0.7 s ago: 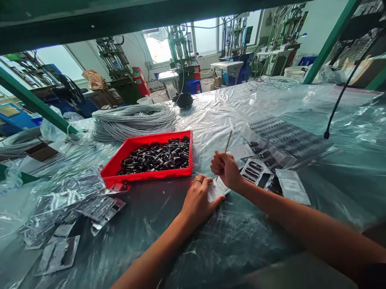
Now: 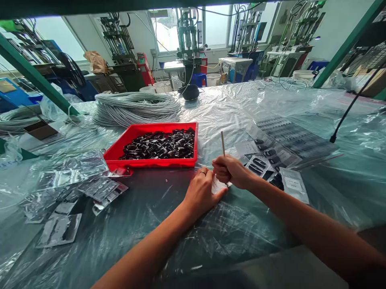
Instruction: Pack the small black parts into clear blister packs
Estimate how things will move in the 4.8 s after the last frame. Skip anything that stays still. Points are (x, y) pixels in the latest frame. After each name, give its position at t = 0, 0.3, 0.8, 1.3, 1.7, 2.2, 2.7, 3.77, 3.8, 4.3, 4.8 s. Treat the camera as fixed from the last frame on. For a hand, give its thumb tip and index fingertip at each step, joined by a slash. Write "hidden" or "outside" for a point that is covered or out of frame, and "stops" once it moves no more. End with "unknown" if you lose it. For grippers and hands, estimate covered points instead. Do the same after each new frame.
thin wooden stick: (224, 154) (234, 152) (222, 156) (217, 163) (229, 159) (215, 166) (216, 155) (191, 190) stops
clear blister pack with white backing: (218, 184) (217, 182) (215, 186) (217, 187) (216, 184) (214, 187) (219, 179) (202, 162) (202, 162) (189, 154) (187, 153)
left hand: (224, 189)/(216, 177) (219, 193)/(210, 178) (221, 192)/(212, 181) (223, 191)/(211, 179) (217, 194)/(208, 182) (221, 195)/(211, 182) (218, 192)/(211, 175) (200, 165)/(200, 157) (199, 165)/(199, 156) (177, 153)/(178, 147) (185, 156)/(189, 156)
right hand: (213, 162)/(226, 168) (221, 149)/(228, 162) (207, 156)/(218, 168) (207, 169)/(222, 174) (215, 154)/(227, 169) (207, 162)/(217, 175) (213, 155)/(221, 162) (202, 169)/(202, 162) (204, 168)/(203, 163) (186, 153)/(184, 138) (189, 164)/(184, 148)

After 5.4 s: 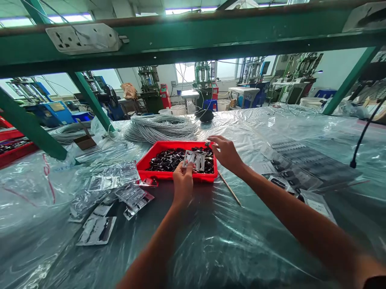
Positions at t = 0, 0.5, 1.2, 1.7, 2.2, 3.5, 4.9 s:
thin wooden stick: (229, 189) (229, 189) (229, 189) (229, 189) (229, 189) (245, 168) (254, 163)
clear blister pack with white backing: (194, 161) (196, 161) (192, 160) (132, 156) hidden hidden hidden
clear blister pack with white backing: (263, 168) (263, 168) (263, 168) (263, 168) (247, 172) (234, 199) (231, 195)
left hand: (194, 162)/(195, 164) (201, 162)/(197, 159) (202, 165)/(196, 158) (138, 167)/(124, 153) (159, 159)/(156, 147) (236, 216)/(231, 197) (230, 210)/(225, 192)
right hand: (214, 148)/(206, 142) (204, 169)/(199, 161) (205, 165)/(200, 160) (229, 154)/(225, 149) (251, 174)/(246, 174) (231, 170)/(244, 185) (244, 166)/(238, 171)

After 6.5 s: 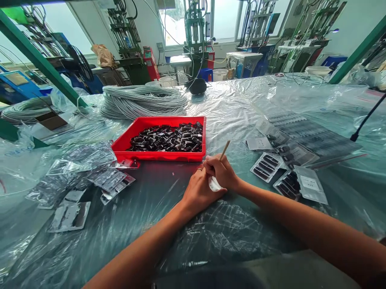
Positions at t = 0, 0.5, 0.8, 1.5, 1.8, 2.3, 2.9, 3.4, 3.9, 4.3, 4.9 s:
thin wooden stick: (221, 159) (222, 154) (237, 145) (225, 156) (222, 162) (226, 141) hidden hidden (220, 153) stops
clear blister pack with white backing: (215, 184) (217, 185) (220, 178) (223, 181) (216, 183) (221, 167) (183, 144) (156, 139) (153, 140) (140, 137) (142, 140)
left hand: (224, 189)/(216, 178) (226, 189)/(215, 177) (222, 192)/(211, 170) (223, 191)/(216, 180) (223, 191)/(216, 183) (217, 177)/(213, 157) (180, 147)/(182, 139) (148, 139)/(146, 136) (155, 140)/(155, 137) (144, 137)/(142, 137) (154, 143)/(146, 138)
right hand: (207, 159)/(216, 174) (209, 166)/(223, 174) (220, 146)/(230, 161) (208, 155)/(217, 172) (205, 166)/(219, 179) (229, 142)/(229, 140) (183, 152)/(178, 139) (163, 141)/(159, 130) (157, 149)/(153, 135) (175, 130)/(170, 123) (156, 150)/(151, 133)

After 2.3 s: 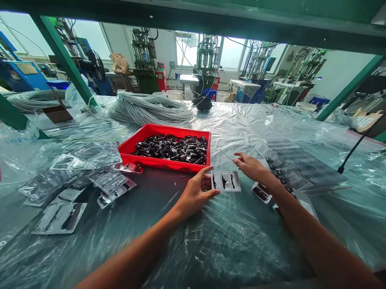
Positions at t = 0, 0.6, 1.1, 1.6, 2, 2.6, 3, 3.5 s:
thin wooden stick: (229, 157) hidden hidden (227, 168) stops
clear blister pack with white backing: (225, 181) (194, 155) (165, 147) (164, 148) (152, 143) (154, 146) (147, 145) hidden
left hand: (221, 191)/(217, 171) (193, 158)/(193, 150) (158, 145)/(157, 143) (168, 147)/(166, 145) (156, 144)/(153, 143) (166, 150)/(158, 145) (155, 148)/(150, 142) (94, 147)/(78, 131)
right hand: (233, 159)/(232, 157) (193, 163)/(189, 150) (172, 149)/(170, 139) (166, 156)/(164, 143) (184, 141)/(180, 134) (165, 157)/(164, 141) (178, 148)/(173, 143) (178, 184)/(174, 189)

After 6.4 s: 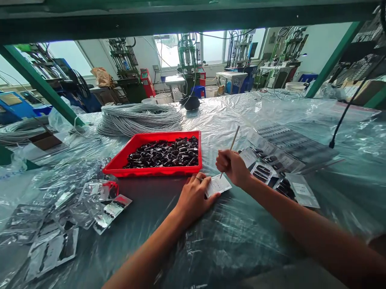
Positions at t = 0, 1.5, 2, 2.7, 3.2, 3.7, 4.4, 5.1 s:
thin wooden stick: (229, 153) (218, 162) (212, 170) (225, 166) (215, 167) (219, 161) stops
clear blister pack with white backing: (217, 185) (216, 191) (219, 197) (213, 191) (212, 192) (210, 170) (200, 164) (171, 153)
left hand: (220, 193)/(214, 181) (219, 197)/(211, 184) (226, 200)/(217, 193) (217, 200)/(208, 185) (216, 197)/(206, 187) (206, 178)/(202, 168) (188, 169)/(189, 165) (152, 156)/(154, 156)
right hand: (217, 151)/(230, 163) (205, 159)/(213, 173) (202, 182)/(218, 188) (205, 163)/(212, 181) (201, 172)/(213, 182) (210, 163)/(204, 156) (188, 174)/(184, 162) (169, 162)/(158, 150)

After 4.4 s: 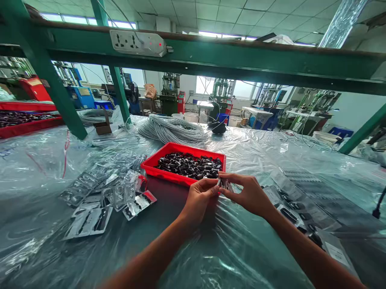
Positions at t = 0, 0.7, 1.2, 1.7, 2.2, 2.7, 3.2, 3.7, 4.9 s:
thin wooden stick: (249, 187) (249, 187) (249, 187) (249, 187) (249, 187) (249, 187) (249, 187) (246, 196) (264, 189)
clear blister pack with white backing: (224, 185) (200, 165) (193, 165) (196, 167) (189, 163) (187, 161) (168, 153) hidden hidden
left hand: (223, 185)/(221, 181) (192, 163)/(191, 164) (197, 167)/(193, 163) (198, 169)/(195, 165) (189, 162)/(184, 161) (194, 167)/(188, 159) (173, 159)/(165, 150) (161, 155)/(150, 140) (220, 191)/(221, 194)
right hand: (219, 189)/(216, 177) (200, 173)/(194, 160) (193, 176)/(193, 160) (193, 176)/(195, 163) (196, 171)/(197, 156) (192, 173)/(193, 158) (204, 162)/(202, 154) (238, 196)/(233, 190) (235, 203)/(231, 197)

